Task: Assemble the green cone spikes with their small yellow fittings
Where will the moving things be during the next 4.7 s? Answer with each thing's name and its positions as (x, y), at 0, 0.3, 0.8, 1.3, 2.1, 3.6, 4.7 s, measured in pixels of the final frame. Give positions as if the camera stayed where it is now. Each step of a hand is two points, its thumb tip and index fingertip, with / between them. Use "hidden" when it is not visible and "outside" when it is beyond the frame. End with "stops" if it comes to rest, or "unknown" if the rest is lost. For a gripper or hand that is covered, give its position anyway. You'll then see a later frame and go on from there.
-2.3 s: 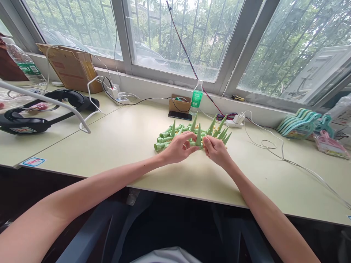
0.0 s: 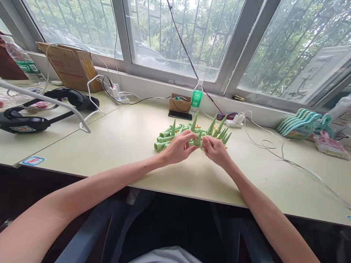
green cone spike with yellow fitting: (199, 140) (196, 138) (197, 137) (197, 141) (199, 147) (198, 152) (198, 152)
left hand: (198, 147)/(197, 143) (198, 145)/(197, 142) (202, 144)/(197, 141) (200, 135)/(196, 144) (202, 140)/(196, 143) (202, 146)/(196, 142) (201, 146)/(196, 144)

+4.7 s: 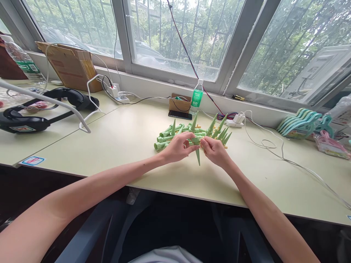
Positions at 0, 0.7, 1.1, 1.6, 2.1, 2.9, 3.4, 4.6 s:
green cone spike with yellow fitting: (197, 152) (197, 151) (198, 151) (198, 150) (197, 142) (199, 142) (197, 136) (193, 129)
left hand: (201, 146)/(196, 143) (200, 146)/(196, 145) (200, 146)/(197, 145) (200, 148)/(199, 146) (198, 145)/(198, 143) (198, 135)/(193, 150) (201, 146)/(197, 147) (198, 136)/(191, 155)

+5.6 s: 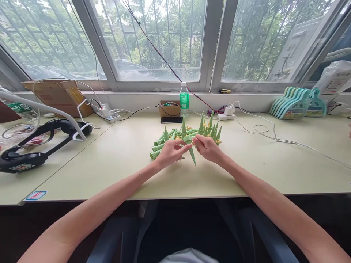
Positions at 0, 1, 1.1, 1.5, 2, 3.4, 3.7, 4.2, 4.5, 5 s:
green cone spike with yellow fitting: (192, 152) (189, 142) (187, 143) (187, 143) (190, 146) (188, 142) (188, 143) (187, 144) (187, 140) (190, 146)
left hand: (193, 146)/(187, 152) (184, 134)/(186, 159) (184, 135)/(187, 160) (186, 136)/(192, 157) (188, 139)/(191, 155) (193, 150)/(190, 150) (193, 150)/(191, 150) (191, 149)/(191, 148) (190, 143)/(187, 138) (190, 140)/(187, 141)

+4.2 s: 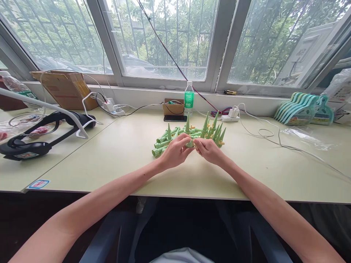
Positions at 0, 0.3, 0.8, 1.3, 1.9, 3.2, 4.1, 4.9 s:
green cone spike with yellow fitting: (190, 143) (190, 139) (193, 145) (193, 150) (194, 151) (188, 150) (186, 153) (192, 148)
left hand: (194, 148)/(194, 147) (193, 143)/(190, 137) (194, 139)/(190, 140) (195, 143)/(189, 141) (195, 146)/(191, 143) (197, 145)/(195, 136) (198, 147)/(196, 139) (194, 140)/(192, 136)

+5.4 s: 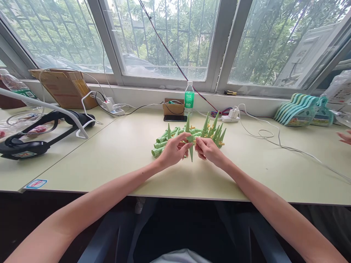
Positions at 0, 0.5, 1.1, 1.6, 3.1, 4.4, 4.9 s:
green cone spike with yellow fitting: (191, 148) (191, 148) (188, 150) (189, 150) (186, 150) stops
left hand: (194, 144)/(192, 139) (194, 143)/(193, 141) (194, 140)/(192, 136) (194, 141)/(194, 136) (195, 140)/(195, 147) (193, 144)/(198, 150) (194, 141)/(195, 150)

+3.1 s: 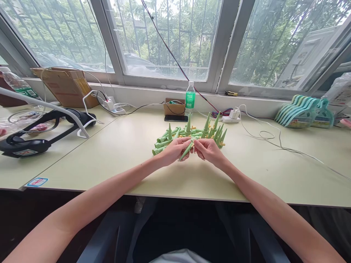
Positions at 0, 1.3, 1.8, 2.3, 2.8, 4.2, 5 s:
green cone spike with yellow fitting: (187, 150) (185, 151) (185, 151) (185, 151) (186, 151) (185, 158) (188, 159)
left hand: (196, 141)/(195, 147) (194, 144)/(199, 150) (195, 141)/(196, 150) (195, 143)/(199, 148) (195, 144)/(202, 144) (194, 154)/(194, 149) (194, 149)/(194, 148)
right hand: (194, 141)/(196, 153) (193, 142)/(197, 154) (194, 141)/(197, 154) (194, 140)/(197, 153) (194, 141)/(198, 154) (201, 133)/(202, 144) (197, 137)/(201, 148)

